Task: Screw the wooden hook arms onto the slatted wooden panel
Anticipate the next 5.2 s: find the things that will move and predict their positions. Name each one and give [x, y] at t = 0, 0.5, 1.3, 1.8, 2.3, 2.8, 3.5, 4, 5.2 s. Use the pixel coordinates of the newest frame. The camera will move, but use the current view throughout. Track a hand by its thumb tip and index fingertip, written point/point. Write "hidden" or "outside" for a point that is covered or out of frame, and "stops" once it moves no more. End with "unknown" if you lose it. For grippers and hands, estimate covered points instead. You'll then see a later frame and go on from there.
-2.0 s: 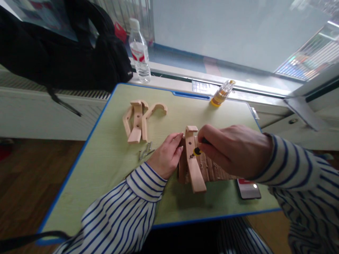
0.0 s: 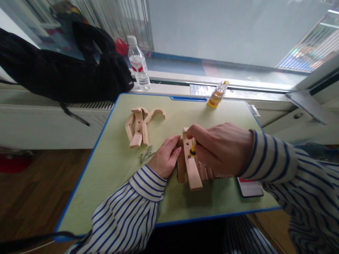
right hand: [193, 148]/[192, 141] [193, 150]/[193, 146] [190, 148]/[192, 146] [193, 154]/[193, 147] [192, 146]/[199, 145] [195, 150]/[191, 145] [190, 148]/[199, 141] [185, 147]/[188, 143] [190, 143]/[199, 142]

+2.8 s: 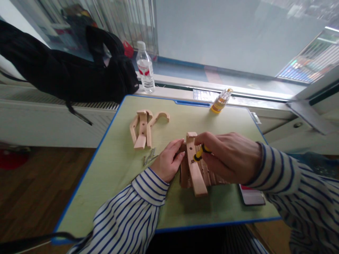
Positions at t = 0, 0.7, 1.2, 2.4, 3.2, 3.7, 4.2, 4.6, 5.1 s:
right hand: [202, 156]/[198, 151] [198, 154]/[205, 146] [193, 153]/[194, 148] [197, 149]/[205, 148] [198, 155]/[196, 149] [195, 155]/[206, 151] [196, 150]/[198, 146] [201, 153]/[194, 147] [196, 158]/[206, 153]

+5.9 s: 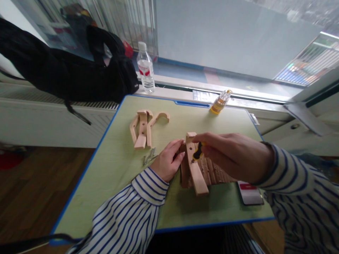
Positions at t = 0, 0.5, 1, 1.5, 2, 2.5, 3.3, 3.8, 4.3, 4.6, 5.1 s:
yellow and black screwdriver: [199, 150] [204, 150] [204, 149] [200, 150] [202, 151] [204, 149] [206, 150] [205, 149] [201, 151] [204, 150] [204, 148]
right hand: [205, 153]/[193, 145] [199, 157]/[205, 151] [201, 147]/[203, 145] [203, 154]/[197, 146] [193, 157]/[203, 152] [199, 154]/[199, 146] [204, 155]/[209, 150] [203, 147]/[202, 142] [209, 153]/[199, 146] [202, 155]/[205, 150] [200, 149]/[202, 141]

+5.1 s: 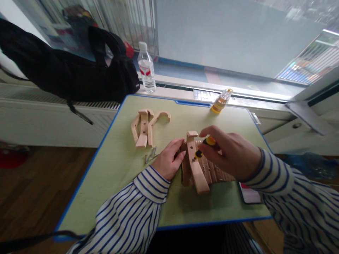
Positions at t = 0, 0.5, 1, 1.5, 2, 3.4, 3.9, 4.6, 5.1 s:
yellow and black screwdriver: [203, 147] [200, 152] stops
right hand: [200, 149]/[201, 141] [207, 157]/[198, 150] [202, 155]/[204, 148] [200, 156]/[193, 147] [201, 157]/[200, 152] [200, 159]/[199, 155] [198, 155]/[195, 152] [199, 153]/[200, 150] [198, 154]/[199, 152]

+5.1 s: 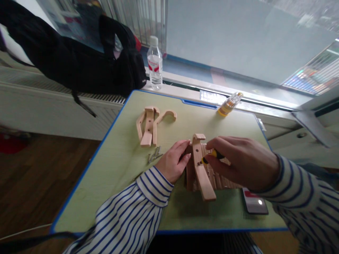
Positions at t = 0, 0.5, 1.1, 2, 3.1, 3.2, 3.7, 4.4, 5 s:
yellow and black screwdriver: [211, 156] [209, 155] [212, 158] [207, 159] [206, 158] [206, 161] [208, 160] [206, 159] [208, 162]
right hand: [210, 158]/[211, 155] [212, 161]/[210, 158] [210, 158]/[212, 154] [210, 158]/[211, 160] [210, 162]/[211, 162] [208, 163]/[211, 165] [207, 160]/[207, 160] [211, 162]/[211, 162] [208, 165]/[208, 162]

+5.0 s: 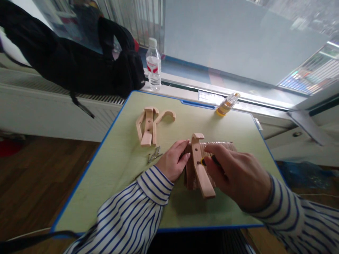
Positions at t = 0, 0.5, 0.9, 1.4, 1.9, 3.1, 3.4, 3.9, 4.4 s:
right hand: [208, 162]/[208, 160] [208, 157]/[207, 156] [208, 153]/[210, 154] [211, 156]/[210, 153] [208, 156]/[207, 156] [215, 156]/[214, 157] [212, 161]/[214, 160] [211, 154]/[213, 155] [212, 162]/[210, 161]

